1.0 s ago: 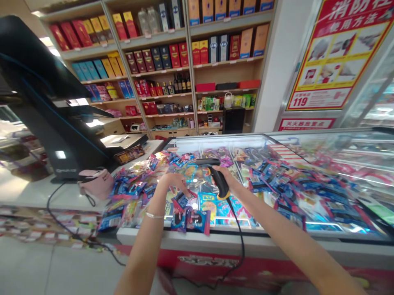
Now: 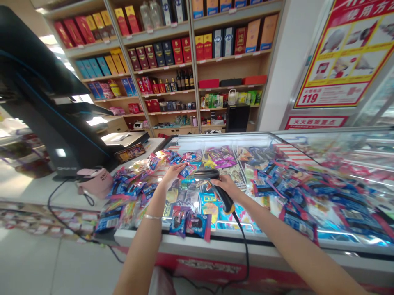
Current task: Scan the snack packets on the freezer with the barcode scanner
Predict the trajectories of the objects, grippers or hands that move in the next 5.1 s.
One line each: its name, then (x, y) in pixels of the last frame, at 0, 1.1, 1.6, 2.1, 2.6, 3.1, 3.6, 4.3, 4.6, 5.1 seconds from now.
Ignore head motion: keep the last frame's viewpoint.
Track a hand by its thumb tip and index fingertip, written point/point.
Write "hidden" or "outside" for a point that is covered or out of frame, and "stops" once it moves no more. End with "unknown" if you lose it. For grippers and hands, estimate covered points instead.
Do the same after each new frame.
black and yellow barcode scanner: (219, 188) (220, 185) (220, 185) (220, 186) (287, 195) (371, 233) (310, 206) (244, 178) (222, 189) (225, 190)
blue and pink snack packet: (186, 171) (187, 170) (187, 170) (188, 170) (223, 166) (273, 188) (277, 192) hidden hidden hidden
blue and pink snack packet: hidden hidden hidden hidden hidden hidden hidden (189, 159) (185, 166) (190, 166)
left hand: (187, 165)/(188, 164) (191, 178)/(193, 165) (191, 177)/(193, 165) (192, 177)/(194, 166) (221, 175)/(221, 159) (289, 198)/(278, 179) (293, 200)/(279, 178) (185, 163)/(185, 156) (186, 169)/(184, 160) (186, 166)/(184, 161)
right hand: (210, 179)/(209, 185) (213, 179)/(213, 183) (212, 180)/(213, 183) (212, 178)/(212, 182) (281, 183)/(276, 187) (349, 212)/(352, 214) unknown

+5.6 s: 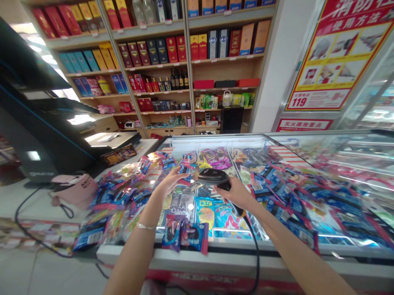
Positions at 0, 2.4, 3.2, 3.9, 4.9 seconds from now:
black and yellow barcode scanner: (222, 184) hidden (217, 193) (221, 192) (221, 192)
blue and pink snack packet: (185, 175) (273, 183) hidden hidden hidden
blue and pink snack packet: hidden hidden (190, 163) (190, 169) (196, 174)
left hand: (189, 171)/(186, 166) (280, 193)/(266, 172) (192, 163)/(193, 157) (197, 178)/(194, 165) (202, 178)/(201, 169)

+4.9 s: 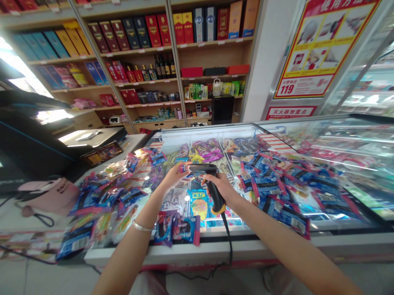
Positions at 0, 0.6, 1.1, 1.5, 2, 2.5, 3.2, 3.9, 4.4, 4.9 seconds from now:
black and yellow barcode scanner: (212, 184) (211, 183) (210, 182) (210, 182) (210, 181) (210, 180) (211, 178) (211, 177) (211, 177) (248, 168)
blue and pink snack packet: (186, 168) (183, 168) (183, 169) (184, 168) (184, 167) (184, 167) (174, 165) (179, 168) (182, 169) (196, 156)
left hand: (192, 172)/(192, 163) (184, 162)/(186, 160) (184, 159)/(189, 156) (185, 160)/(190, 156) (186, 159)/(189, 156) (186, 159)/(190, 158) (177, 162)/(175, 158) (179, 164)/(182, 161) (182, 165)/(183, 162) (198, 160)/(195, 149)
right hand: (204, 176)/(204, 181) (201, 179)/(202, 182) (200, 181)/(202, 184) (200, 180)/(202, 184) (200, 180)/(202, 184) (200, 180)/(202, 184) (204, 182)/(206, 184) (204, 181)/(207, 182) (205, 181)/(207, 183) (240, 162)/(235, 161)

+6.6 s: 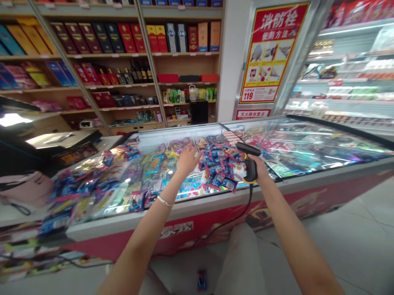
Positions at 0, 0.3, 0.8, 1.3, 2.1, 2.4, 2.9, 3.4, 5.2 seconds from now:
black and yellow barcode scanner: (250, 161) (203, 161) (160, 175) (168, 169) stops
blue and pink snack packet: hidden hidden (103, 182) (149, 158) (151, 162) (152, 161) (153, 162) (151, 158) hidden
left hand: (201, 153)/(199, 146) (152, 157)/(153, 154) (115, 185)/(112, 184) (150, 163)/(148, 150) (157, 164)/(154, 158) (153, 164)/(154, 157) (151, 165)/(156, 157) (151, 162)/(146, 152) unknown
right hand: (247, 155)/(242, 157) (198, 155)/(197, 158) (154, 171)/(156, 174) (163, 163)/(163, 167) (165, 163)/(165, 167) (163, 165)/(163, 169) (161, 167)/(163, 172) (161, 167)/(162, 168) (161, 169)/(163, 173)

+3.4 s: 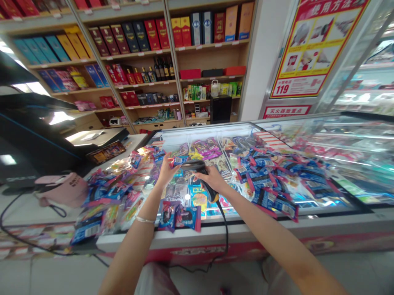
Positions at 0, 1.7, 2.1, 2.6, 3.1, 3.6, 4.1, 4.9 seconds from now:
black and yellow barcode scanner: (203, 176) (203, 176) (204, 176) (204, 176) (203, 177) (203, 177) (274, 176) (312, 173)
blue and pink snack packet: (179, 161) hidden (176, 169) (178, 170) (178, 171) (178, 170) (206, 155) (264, 163)
right hand: (194, 174)/(195, 176) (195, 177)/(197, 182) (197, 176)/(198, 179) (196, 177)/(199, 182) (195, 179)/(198, 183) (195, 179)/(196, 180) (265, 166)/(260, 167) (308, 164)/(302, 169)

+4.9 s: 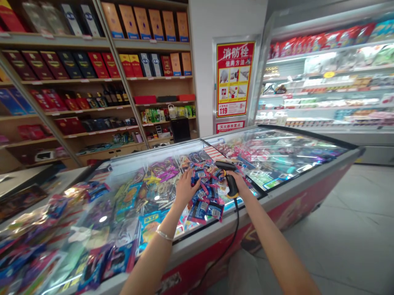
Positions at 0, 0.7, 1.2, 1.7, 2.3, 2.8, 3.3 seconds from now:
black and yellow barcode scanner: (230, 178) (231, 178) (178, 186) (147, 208) (152, 202) stops
blue and pink snack packet: hidden hidden hidden (67, 206) (116, 197) (110, 199) (106, 200)
left hand: (199, 179)/(194, 169) (196, 178)/(189, 164) (93, 187)/(89, 178) (81, 203)/(68, 203) (118, 199)/(114, 188) (113, 205)/(106, 197) (109, 201)/(109, 196)
right hand: (226, 172)/(224, 176) (225, 173)/(223, 175) (170, 180)/(170, 183) (138, 203)/(139, 207) (144, 195)/(144, 202) stops

